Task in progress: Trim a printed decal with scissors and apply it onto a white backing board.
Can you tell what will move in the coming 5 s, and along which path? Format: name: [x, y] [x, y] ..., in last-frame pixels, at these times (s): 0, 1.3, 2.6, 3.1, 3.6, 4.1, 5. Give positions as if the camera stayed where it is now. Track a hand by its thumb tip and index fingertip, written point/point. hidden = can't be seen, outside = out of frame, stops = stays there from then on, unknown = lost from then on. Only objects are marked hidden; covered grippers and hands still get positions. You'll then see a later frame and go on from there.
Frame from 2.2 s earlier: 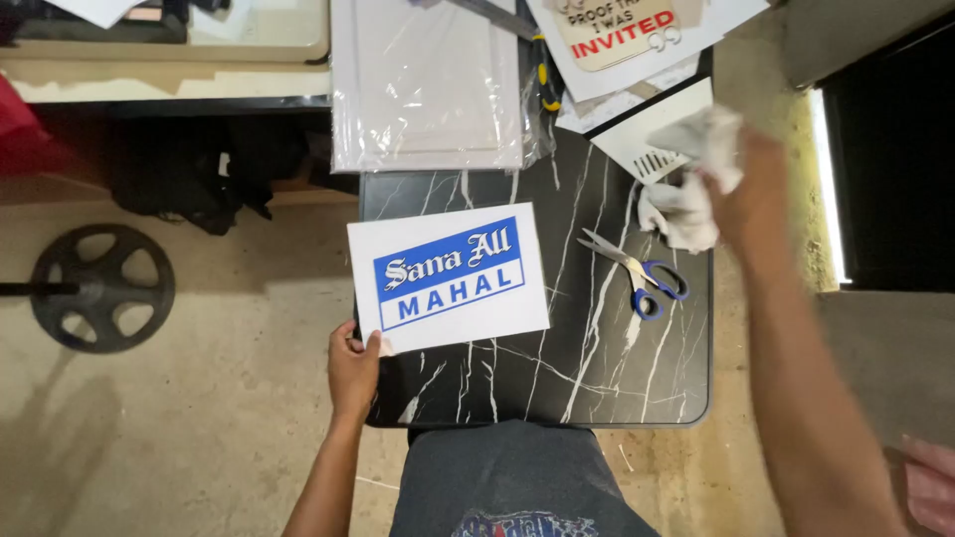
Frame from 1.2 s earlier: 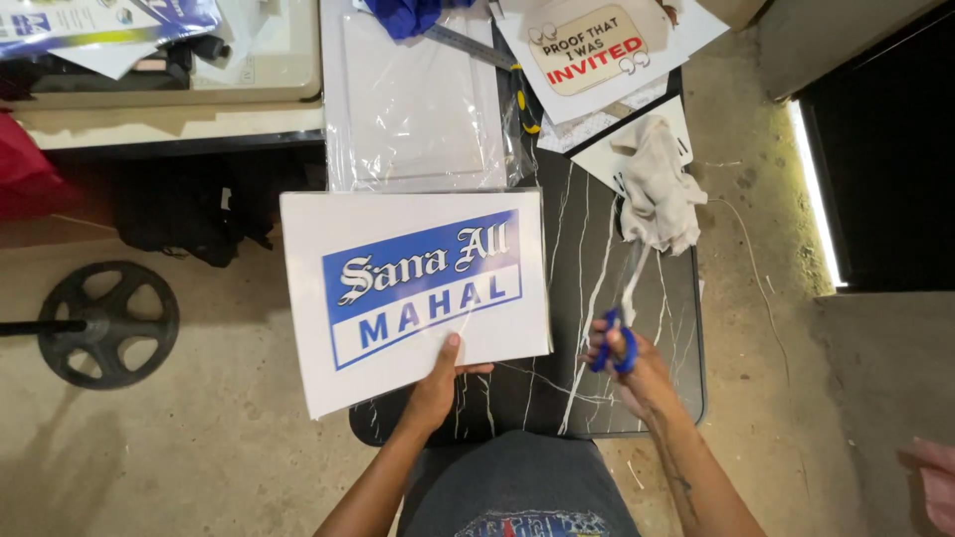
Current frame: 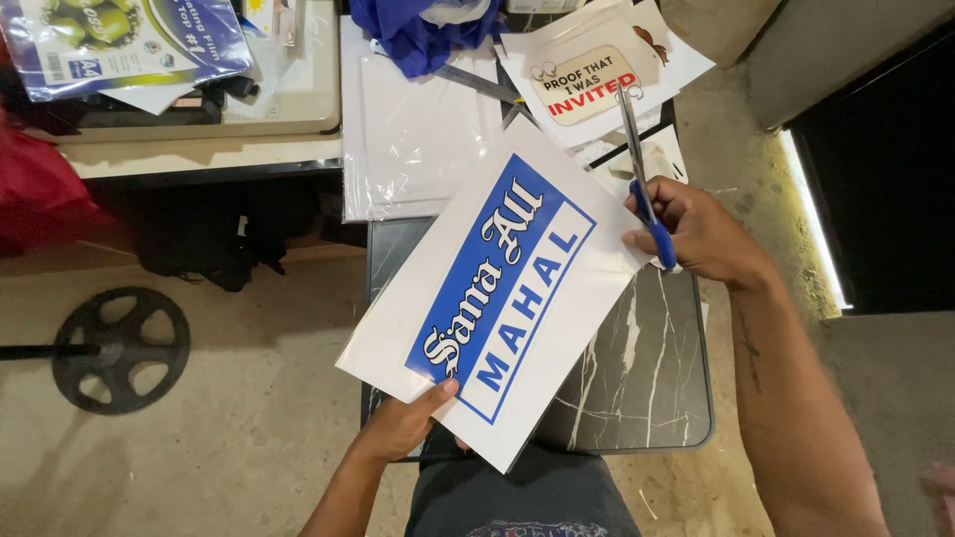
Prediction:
blue and white Sana All Mahal decal sheet: [498, 289] [488, 310] [484, 304] [484, 304] [484, 304] [484, 304] [488, 313]
blue-handled scissors: [643, 194] [635, 328] stops
white wiping cloth: [660, 176] [655, 204] [564, 260] [571, 273] [581, 287] [585, 315] [641, 228]
left hand: [452, 380]/[464, 362] [523, 404]/[530, 418] [518, 366]/[506, 320] [515, 367]/[499, 319] [517, 367]/[493, 317] [516, 367]/[494, 313] [442, 376]/[430, 361]
right hand: [624, 239]/[630, 213] [666, 241]/[692, 228] [518, 301]/[506, 282] [520, 290]/[505, 272] [521, 304]/[511, 289] [537, 367]/[531, 357] [544, 371]/[542, 366]

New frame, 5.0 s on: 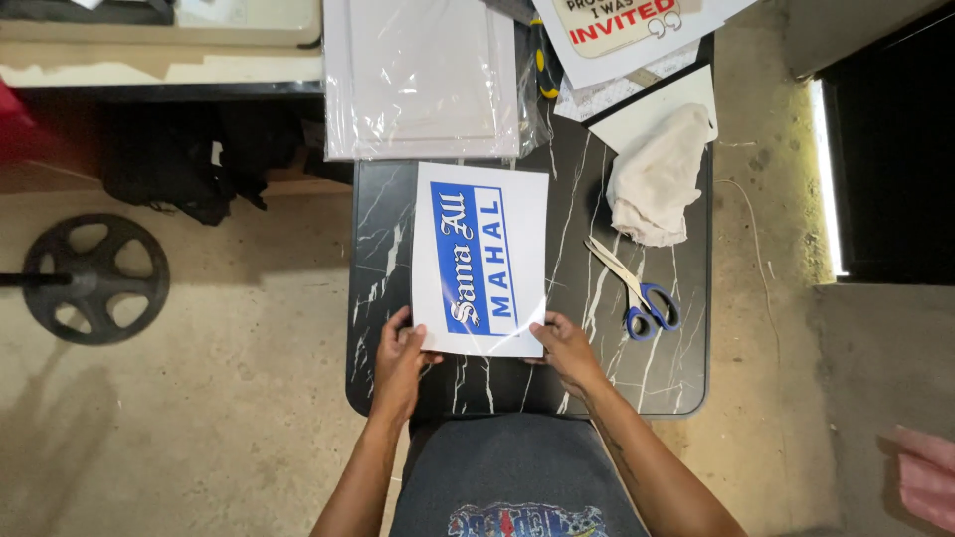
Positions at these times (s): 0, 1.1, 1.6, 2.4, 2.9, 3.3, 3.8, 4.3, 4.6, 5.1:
blue and white Sana All Mahal decal sheet: [477, 260] [413, 182] [363, 93] [376, 83] [390, 108] [400, 112] [424, 136] [441, 161] [460, 194] [476, 197]
blue-handled scissors: [636, 289] [617, 303] [532, 348] [533, 332] [539, 330] [540, 323] [542, 315] [554, 302] [565, 297] [576, 287]
left hand: [425, 327]/[413, 309] [455, 304]/[474, 287] [438, 264]/[462, 237] [444, 270]/[477, 252] [453, 289]/[474, 307] [462, 296]/[479, 321] [464, 301]/[477, 319] [475, 321]/[484, 345] [482, 337]/[484, 355] [498, 336]/[495, 358]
right hand: [534, 325]/[532, 319] [613, 324]/[613, 305] [505, 387]/[515, 363] [506, 357]/[516, 361] [507, 363]/[516, 357] [508, 348]/[519, 356] [514, 349]/[517, 345] [514, 326]/[515, 321] [525, 320]/[522, 302] [536, 307]/[536, 295]

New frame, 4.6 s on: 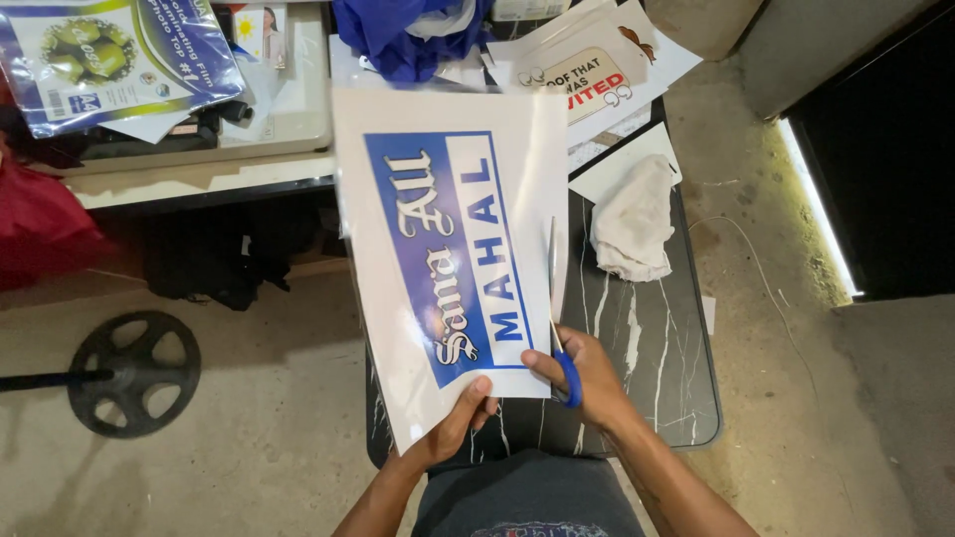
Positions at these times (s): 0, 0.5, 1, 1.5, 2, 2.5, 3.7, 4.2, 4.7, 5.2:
blue and white Sana All Mahal decal sheet: [457, 254] [472, 255] [490, 273] [503, 293] [478, 279] [453, 312] [356, 267] [366, 269] [374, 278] [390, 289]
blue-handled scissors: [557, 331] [567, 322] [575, 302] [586, 287] [584, 263] [602, 273] [534, 362] [535, 352] [539, 342] [548, 335]
left hand: [486, 375]/[491, 393] [501, 374]/[502, 396] [502, 386]/[503, 400] [506, 400]/[503, 418] [461, 375]/[467, 373] [287, 333]/[361, 347] [478, 291]/[496, 285] [486, 295]/[493, 315] [499, 307]/[500, 334] [505, 320]/[506, 333]
right hand: [523, 356]/[522, 342] [533, 344]/[535, 335] [542, 324]/[543, 322] [556, 302]/[553, 305] [568, 273]/[565, 286] [571, 307]/[568, 289] [508, 396]/[517, 385] [509, 381]/[519, 380] [512, 371]/[522, 377] [516, 357]/[520, 361]

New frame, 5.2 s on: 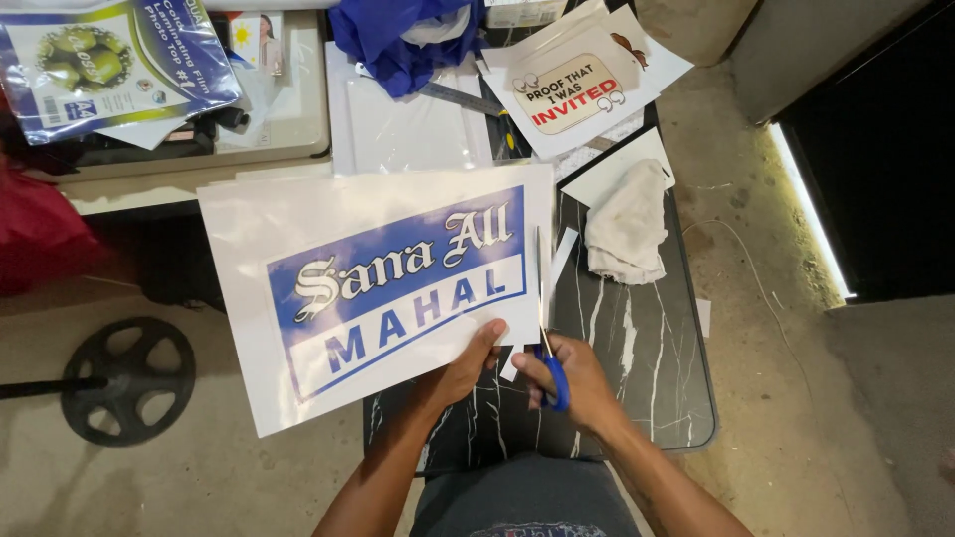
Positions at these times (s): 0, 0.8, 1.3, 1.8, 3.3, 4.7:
blue and white Sana All Mahal decal sheet: [388, 292] [422, 306] [442, 299] [385, 270] [409, 182] [461, 221]
blue-handled scissors: [545, 337] [567, 317] [582, 301] [575, 309] [534, 355] [553, 346]
left hand: [501, 322]/[503, 335] [520, 346]/[521, 361] [529, 357]/[527, 370] [450, 344]/[450, 344] [458, 289]/[471, 265] [490, 332]/[499, 336]
right hand: [513, 359]/[518, 363] [538, 331]/[537, 332] [556, 314]/[551, 317] [579, 307]/[549, 330] [514, 391]/[518, 378] [525, 364]/[524, 361]

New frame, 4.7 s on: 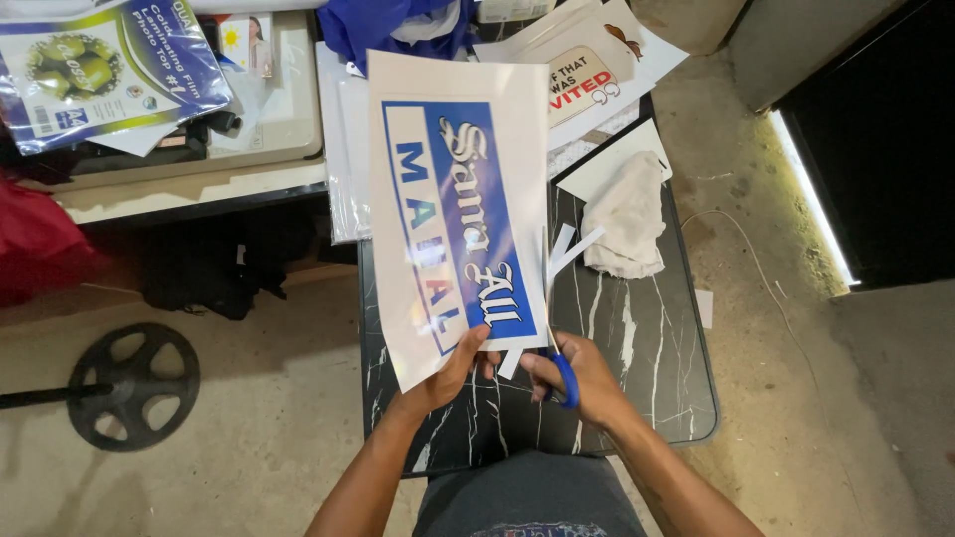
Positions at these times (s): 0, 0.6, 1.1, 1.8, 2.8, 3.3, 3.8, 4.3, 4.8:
blue and white Sana All Mahal decal sheet: [455, 216] [464, 239] [479, 247] [497, 272] [498, 291] [461, 315] [404, 287] [351, 261] [363, 259]
blue-handled scissors: [551, 340] [557, 324] [563, 309] [574, 291] [584, 276] [604, 266] [568, 287] [522, 360] [527, 349]
left hand: [486, 327]/[496, 331] [492, 346]/[500, 344] [494, 354]/[498, 356] [499, 370]/[502, 378] [488, 384]/[489, 388] [367, 335]/[401, 321] [482, 316]/[498, 309] [455, 283]/[475, 275] [465, 282]/[491, 279]
right hand: [523, 358]/[523, 355] [528, 341]/[528, 339] [532, 329]/[535, 325] [545, 303]/[536, 301] [562, 286]/[560, 299] [574, 301]/[576, 289] [536, 317]/[543, 306] [498, 392]/[506, 380] [505, 375]/[513, 383]

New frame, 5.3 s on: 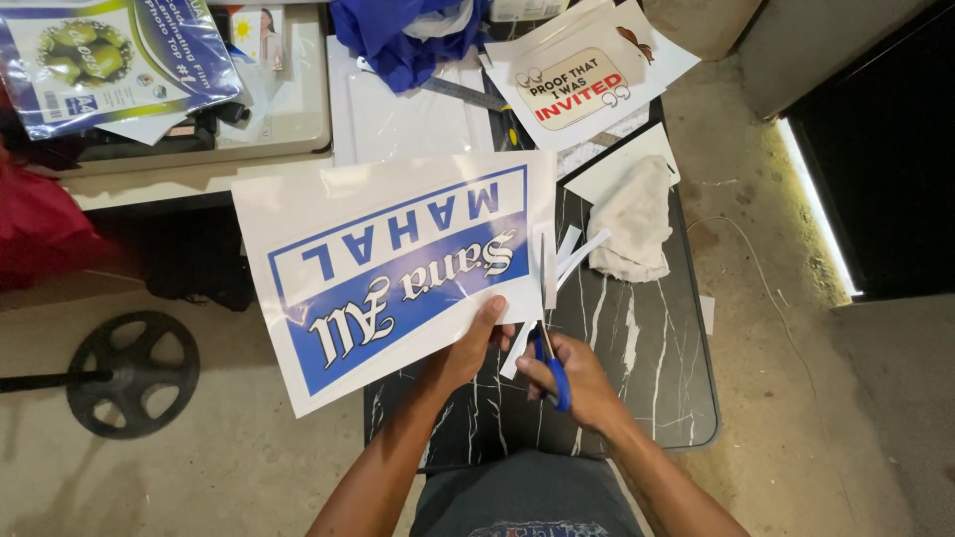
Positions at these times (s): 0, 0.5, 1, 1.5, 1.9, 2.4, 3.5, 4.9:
blue and white Sana All Mahal decal sheet: [400, 273] [411, 286] [422, 296] [436, 301] [445, 300] [454, 298] [286, 379] [495, 329]
blue-handled scissors: [546, 336] [553, 329] [560, 316] [572, 304] [577, 303] [578, 297] [528, 306] [657, 317]
left hand: [501, 302]/[512, 316] [508, 317]/[521, 333] [513, 327]/[523, 343] [524, 337]/[531, 345] [528, 339]/[535, 343] [525, 332]/[528, 348] [379, 373]/[396, 382] [500, 398]/[495, 383]
right hand: [519, 360]/[527, 363] [521, 346]/[519, 336] [527, 334]/[528, 332] [542, 321]/[540, 317] [546, 318]/[548, 317] [550, 307]/[552, 314] [551, 330]/[549, 300] [629, 338]/[613, 323]

